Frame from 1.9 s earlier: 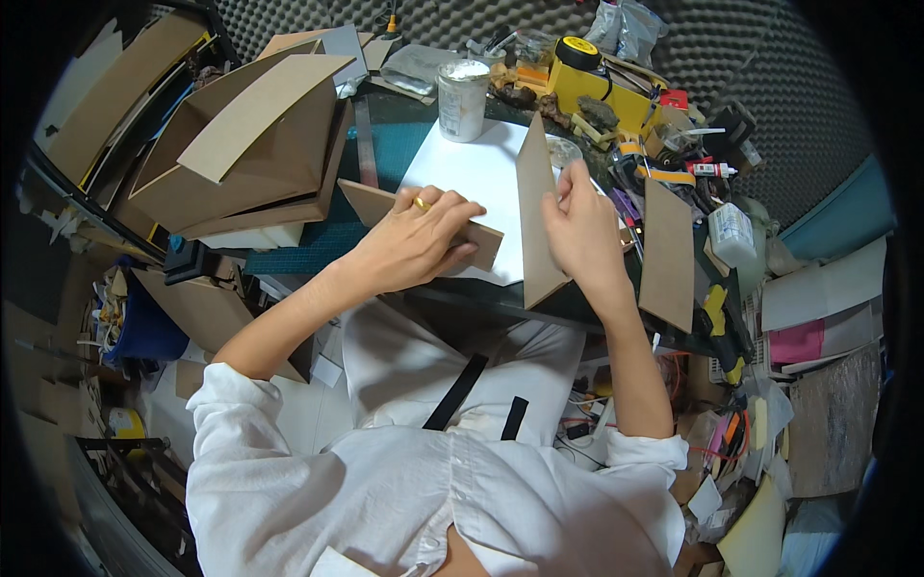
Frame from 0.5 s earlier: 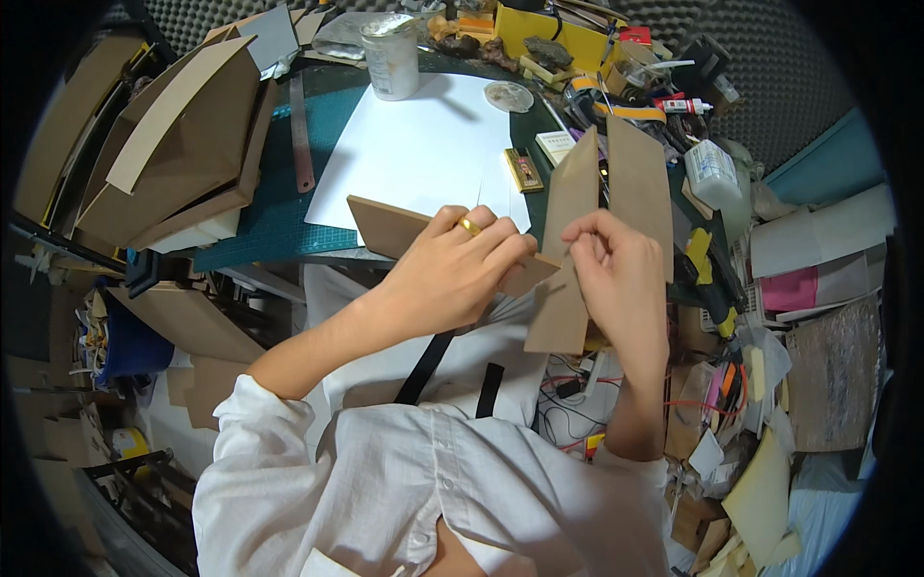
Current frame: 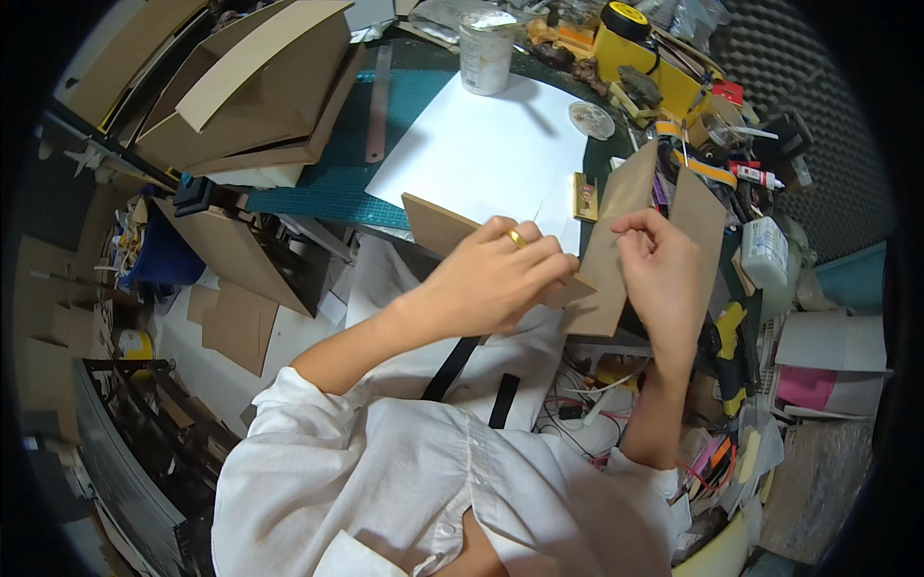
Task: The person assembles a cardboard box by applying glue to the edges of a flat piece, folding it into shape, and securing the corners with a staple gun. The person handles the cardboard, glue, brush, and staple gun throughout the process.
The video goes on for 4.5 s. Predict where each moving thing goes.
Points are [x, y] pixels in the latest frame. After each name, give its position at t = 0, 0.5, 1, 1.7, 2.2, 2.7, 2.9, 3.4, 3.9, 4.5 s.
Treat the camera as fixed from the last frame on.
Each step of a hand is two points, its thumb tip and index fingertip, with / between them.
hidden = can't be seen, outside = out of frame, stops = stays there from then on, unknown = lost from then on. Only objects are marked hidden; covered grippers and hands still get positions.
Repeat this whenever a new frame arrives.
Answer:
shorter brown fiberboard panel: [488, 254] [480, 260] [472, 266] [469, 254] [461, 242] [460, 241] [457, 242] [462, 245] [450, 247] [448, 248]
long brown fiberboard panel: [615, 242] [599, 243] [593, 243] [599, 240] [594, 230] [594, 228] [595, 227] [604, 225] [592, 224] [591, 225]
left hand: [547, 288]/[563, 269] [547, 308]/[558, 277] [552, 327]/[560, 304] [543, 310]/[564, 303] [534, 303]/[568, 298] [540, 301]/[556, 299] [539, 305]/[554, 304] [547, 315]/[565, 304] [533, 306]/[551, 298] [536, 303]/[548, 294]
right hand: [629, 235]/[622, 234] [615, 218]/[606, 217] [608, 220]/[602, 215] [539, 327]/[560, 308] [518, 314]/[537, 302] [520, 311]/[537, 306] [520, 315]/[534, 313] [526, 318]/[541, 316] [519, 316]/[531, 312] [515, 314]/[526, 312]

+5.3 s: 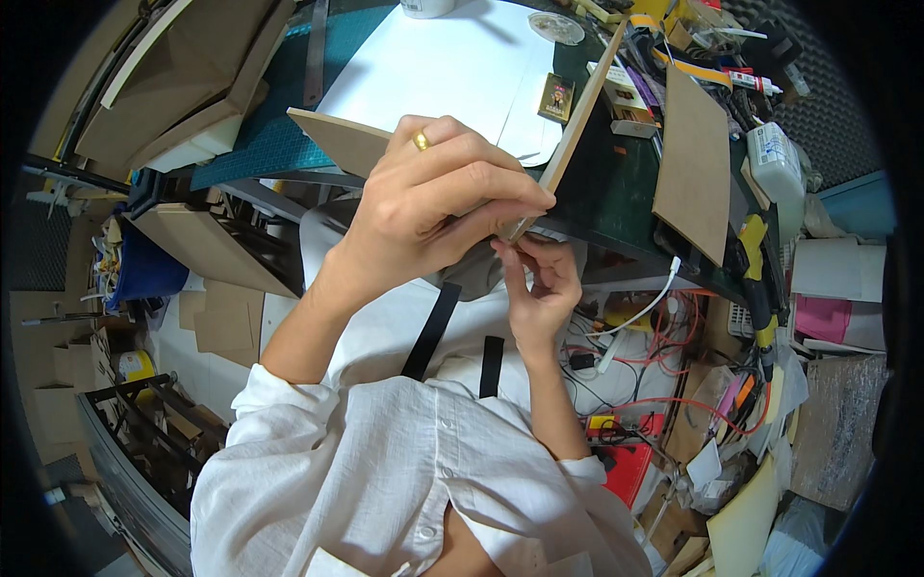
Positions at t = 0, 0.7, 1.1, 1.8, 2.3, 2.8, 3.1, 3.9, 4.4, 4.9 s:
shorter brown fiberboard panel: [404, 167] [405, 169] [403, 168] [354, 171] [315, 145] [314, 143] [312, 145] [317, 143] stops
long brown fiberboard panel: [579, 118] [578, 119] [577, 119] [562, 94] [441, 74] [445, 73] [444, 73] [435, 77] [439, 77] [443, 75]
left hand: [511, 214]/[532, 194] [518, 212]/[533, 197] [509, 212]/[530, 191] [475, 241]/[492, 218] [374, 163]/[375, 146] [374, 156]/[375, 139] [371, 157]/[371, 141] [374, 162]/[375, 151] [373, 154]/[376, 145] [374, 155]/[370, 126]
right hand: [508, 248]/[519, 246] [505, 238]/[527, 239] [502, 244]/[521, 232] [487, 242]/[499, 238] [414, 209]/[423, 207] [412, 203]/[420, 202] [411, 202]/[419, 200] [414, 208]/[427, 206] [412, 203]/[422, 203] [414, 204]/[423, 196]

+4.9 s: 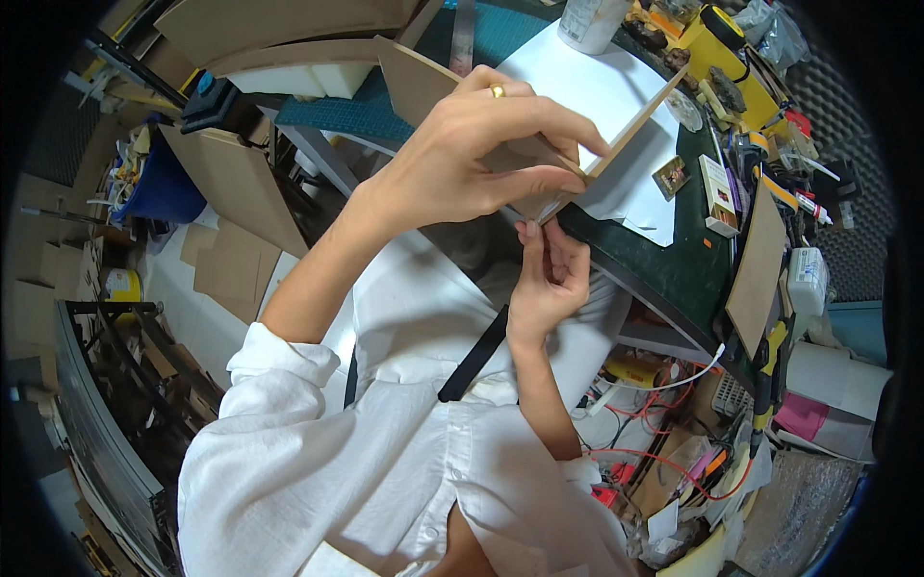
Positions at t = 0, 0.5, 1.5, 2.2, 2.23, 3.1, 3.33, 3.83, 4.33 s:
right hand: [532, 230]/[542, 226] [529, 229]/[541, 229] [529, 226]/[543, 224] [526, 227]/[536, 228] [525, 227]/[537, 228] [522, 226]/[534, 227] [523, 226]/[533, 228] [522, 223]/[537, 227] [540, 205]/[576, 203]

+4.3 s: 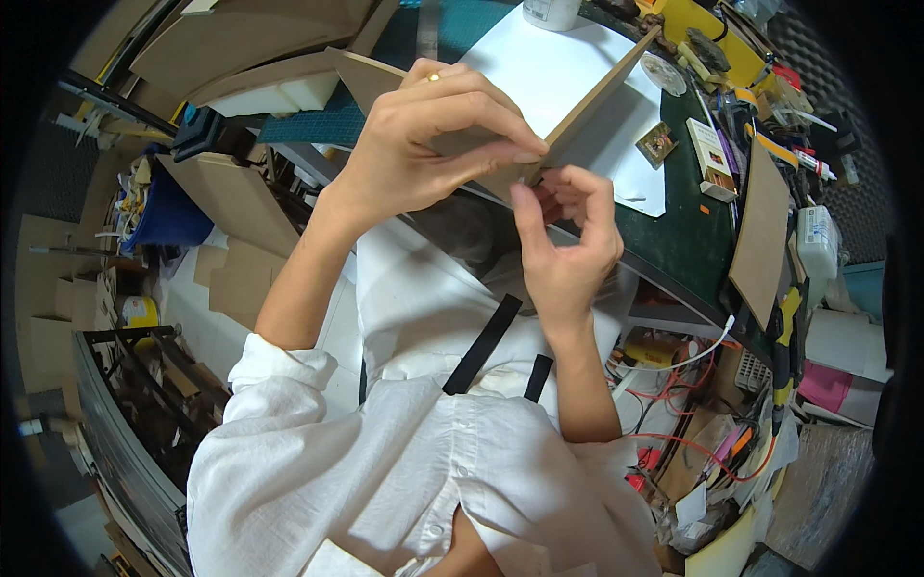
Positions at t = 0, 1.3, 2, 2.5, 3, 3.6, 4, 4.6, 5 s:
shorter brown fiberboard panel: [432, 124] [456, 117] [443, 109] [438, 101] [448, 99] stops
long brown fiberboard panel: [592, 105] [590, 120] [582, 94] [564, 93] [571, 100] stops
left hand: [511, 158]/[525, 145] [499, 155]/[513, 138] [463, 153]/[466, 138] [464, 176]/[456, 164] [483, 198]/[473, 177] stops
right hand: [515, 187]/[551, 181] [535, 252]/[549, 246] [711, 329]/[706, 331] [711, 324]/[705, 325] [715, 321]/[710, 321] [714, 314]/[710, 313] [713, 309]/[709, 308] [711, 302]/[708, 300] [710, 297]/[707, 295]

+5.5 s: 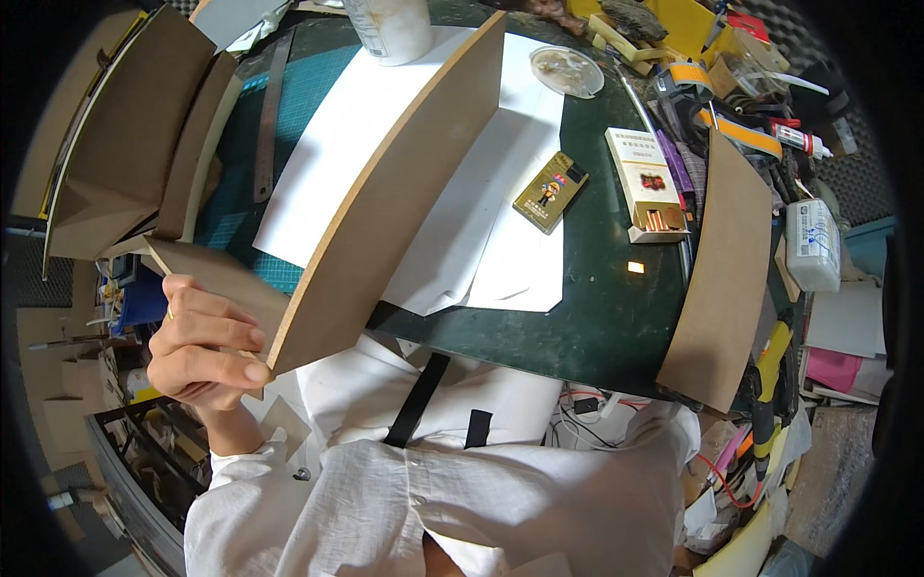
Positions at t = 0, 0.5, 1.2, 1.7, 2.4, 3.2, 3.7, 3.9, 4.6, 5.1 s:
shorter brown fiberboard panel: [218, 288] [221, 310] [244, 287] [269, 257] [242, 286] [242, 287] [240, 288] [242, 288] [237, 301] [236, 300]
long brown fiberboard panel: [387, 189] [370, 227] [376, 232] [414, 198] [371, 233] [373, 233] [369, 232] [378, 232] [369, 234] [369, 233]
yellow and black pneumatic staple gun: [770, 372] [770, 372] [770, 372] [770, 372] [770, 372] [768, 365] [711, 543] [622, 459] [492, 398] [495, 395]
left hand: [280, 385]/[264, 372] [289, 365]/[277, 358] [304, 336]/[291, 332] [303, 335]/[292, 337] [308, 334]/[296, 335] [305, 334]/[294, 334] [296, 329]/[289, 330] [299, 328]/[290, 329] [293, 341]/[282, 336] [292, 342]/[282, 336]
right hand: [690, 295]/[688, 292] [694, 314]/[692, 309] [416, 358]/[428, 349] [372, 322]/[388, 317] [432, 361]/[432, 348] [765, 399]/[787, 364] [683, 544]/[725, 498] [567, 479]/[621, 428] [448, 411]/[464, 372] [449, 409]/[465, 369]

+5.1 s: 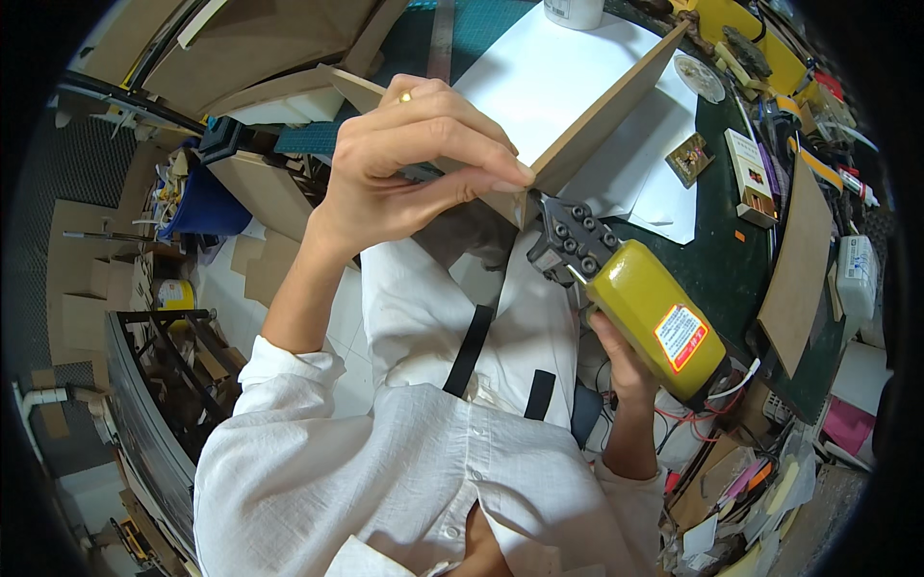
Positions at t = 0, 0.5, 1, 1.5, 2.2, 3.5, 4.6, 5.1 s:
shorter brown fiberboard panel: [426, 146] [425, 146] [425, 146] [427, 145] [438, 135] [438, 135] [448, 139] [449, 142]
yellow and black pneumatic staple gun: [638, 303] [638, 304] [640, 302] [647, 301] [660, 342] [820, 421] [827, 432] [762, 540]
left hand: [496, 189]/[506, 171] [496, 189]/[507, 170] [498, 191]/[509, 169] [503, 189]/[510, 170] [492, 232]/[508, 208] [510, 247]/[510, 213] [527, 235]/[549, 226] [514, 232]/[536, 224]
right hand: [582, 320]/[606, 282] [584, 319]/[609, 280] [585, 318]/[606, 282] [592, 316]/[613, 281] [632, 343]/[649, 305] [811, 450]/[831, 429] [819, 443]/[838, 438] [748, 550]/[776, 505]

